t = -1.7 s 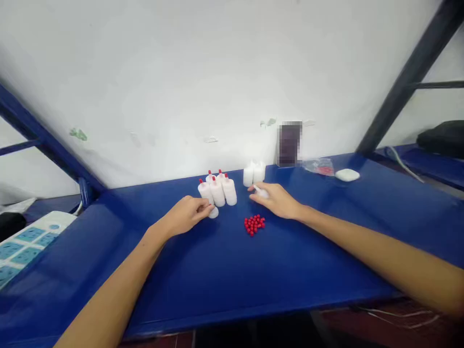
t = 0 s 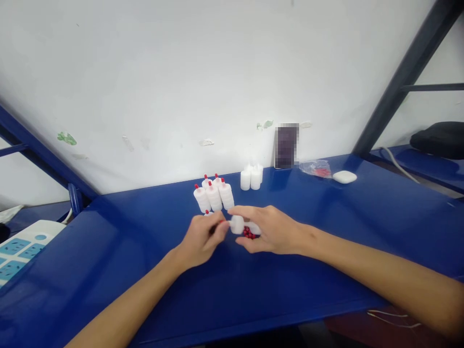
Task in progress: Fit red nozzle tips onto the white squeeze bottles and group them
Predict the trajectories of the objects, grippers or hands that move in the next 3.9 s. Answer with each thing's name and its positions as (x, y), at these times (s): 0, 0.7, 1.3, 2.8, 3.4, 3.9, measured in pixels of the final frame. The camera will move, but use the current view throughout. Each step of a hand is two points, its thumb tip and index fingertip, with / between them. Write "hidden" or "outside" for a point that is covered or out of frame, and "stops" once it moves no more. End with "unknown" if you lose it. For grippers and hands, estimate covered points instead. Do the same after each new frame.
white nozzle cap: (236, 224) (208, 210) hidden hidden hidden hidden
white nozzle cap: (254, 228) (261, 209) (253, 232) (207, 206) hidden hidden
white nozzle cap: hidden hidden hidden (267, 203) (258, 197) (259, 203)
red nozzle tip: (221, 223) (213, 213) (206, 205) hidden hidden hidden
left hand: (226, 222)/(218, 235) (210, 208)/(192, 220) (242, 228)/(240, 230) (205, 202)/(199, 205) (240, 235)/(247, 225) (238, 236)/(247, 229)
right hand: (239, 239)/(228, 217) (254, 215)/(247, 209) (244, 236)/(226, 227) (257, 202)/(250, 201) (252, 200)/(243, 190) (250, 204)/(241, 196)

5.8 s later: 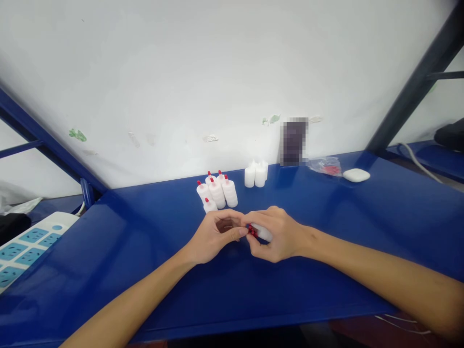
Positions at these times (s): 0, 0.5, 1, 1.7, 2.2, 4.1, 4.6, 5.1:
white nozzle cap stack with red tip: (210, 206) (210, 206) (210, 206) (210, 206) (212, 211) (200, 211) (206, 211) (201, 205)
white nozzle cap: (262, 232) (257, 229) (262, 207) (265, 207) (260, 209) hidden hidden hidden
red nozzle tip: (249, 226) (244, 222) (209, 194) hidden hidden hidden hidden hidden
left hand: (248, 231)/(250, 226) (249, 229)/(248, 220) (215, 198)/(211, 195) (195, 193)/(201, 193) (208, 200)/(211, 195) unknown
right hand: (250, 234)/(243, 233) (246, 235)/(236, 226) (253, 212)/(242, 194) (256, 205)/(247, 201) (251, 208)/(240, 204) (204, 184)/(212, 188) (198, 196)/(200, 198) (237, 169)/(239, 172)

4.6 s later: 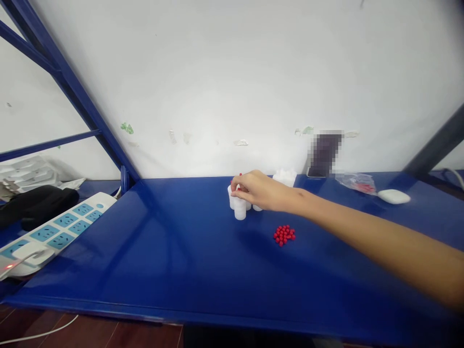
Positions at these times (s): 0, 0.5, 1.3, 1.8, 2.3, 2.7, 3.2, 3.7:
white nozzle cap stack: (288, 180) (288, 180) (287, 184) (289, 191) (295, 201) stops
right hand: (233, 194)/(234, 195) (274, 173)/(273, 176) (295, 186)/(289, 179) (293, 185)/(293, 184) (300, 191)/(292, 194) (299, 199)/(293, 181) (299, 198)/(292, 188) (296, 198)/(290, 196)

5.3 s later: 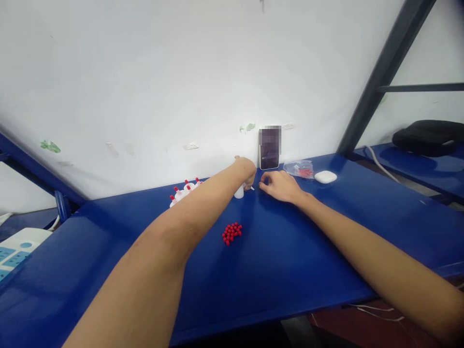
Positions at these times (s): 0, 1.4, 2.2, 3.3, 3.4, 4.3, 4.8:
white nozzle cap stack: hidden (280, 207) (227, 219) (217, 231) (217, 232) (223, 253) (223, 254)
white nozzle cap: hidden hidden (246, 197) (229, 233) (227, 237) (226, 253) (222, 257)
left hand: (252, 190)/(255, 181) (271, 206)/(280, 203) (217, 231)/(233, 238) (215, 239)/(216, 238) (215, 241)/(215, 241) (223, 268)/(217, 257) (220, 272)/(223, 262)
right hand: (261, 184)/(261, 184) (273, 177)/(273, 182) (249, 197)/(249, 196) (215, 230)/(212, 229) (215, 232)/(212, 231) (207, 268)/(212, 255) (204, 269)/(206, 254)

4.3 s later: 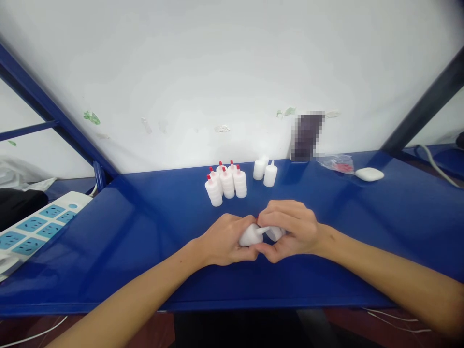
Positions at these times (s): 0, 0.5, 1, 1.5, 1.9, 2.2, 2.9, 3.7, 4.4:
white nozzle cap stack: (251, 236) (251, 238) (249, 246) (245, 220) (246, 222) (249, 222) (288, 185) (279, 191) (278, 189)
white nozzle cap: (275, 233) (270, 237) (276, 215) (281, 195) (262, 211) (260, 213) hidden hidden hidden
left hand: (260, 249)/(252, 238) (257, 253)/(259, 243) (261, 260)/(252, 253) (254, 229)/(253, 213) (257, 227)/(258, 215) (258, 233)/(258, 212) (289, 199)/(278, 166) (274, 233)/(277, 215) (278, 227)/(279, 224)
right hand: (254, 245)/(260, 233) (250, 246)/(252, 231) (244, 251)/(251, 243) (274, 206)/(271, 203) (262, 200)/(241, 196) (256, 212)/(240, 202) (285, 176)/(277, 174) (271, 193)/(267, 199) (266, 188)/(274, 201)

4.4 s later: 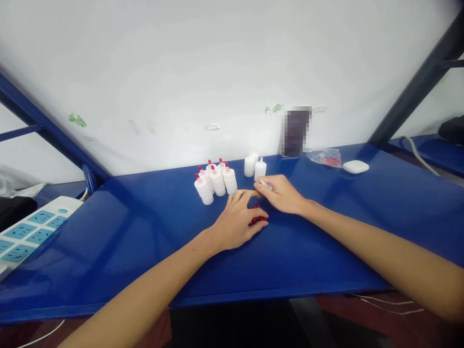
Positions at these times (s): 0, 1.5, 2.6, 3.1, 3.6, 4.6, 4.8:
white nozzle cap stack: (267, 186) hidden hidden hidden hidden (266, 202) hidden
white nozzle cap: hidden hidden (232, 203) hidden hidden hidden (222, 204)
left hand: (267, 223)/(269, 219) (260, 211)/(264, 210) (237, 195)/(235, 198) (248, 216)/(251, 216) (257, 224)/(252, 219) (254, 209)/(259, 207) (259, 216)/(264, 215)
right hand: (255, 185)/(263, 197) (253, 208)/(263, 215) (258, 181)/(266, 199) (256, 184)/(261, 201) (254, 183)/(259, 202) (253, 206)/(264, 209) (253, 216)/(264, 219)

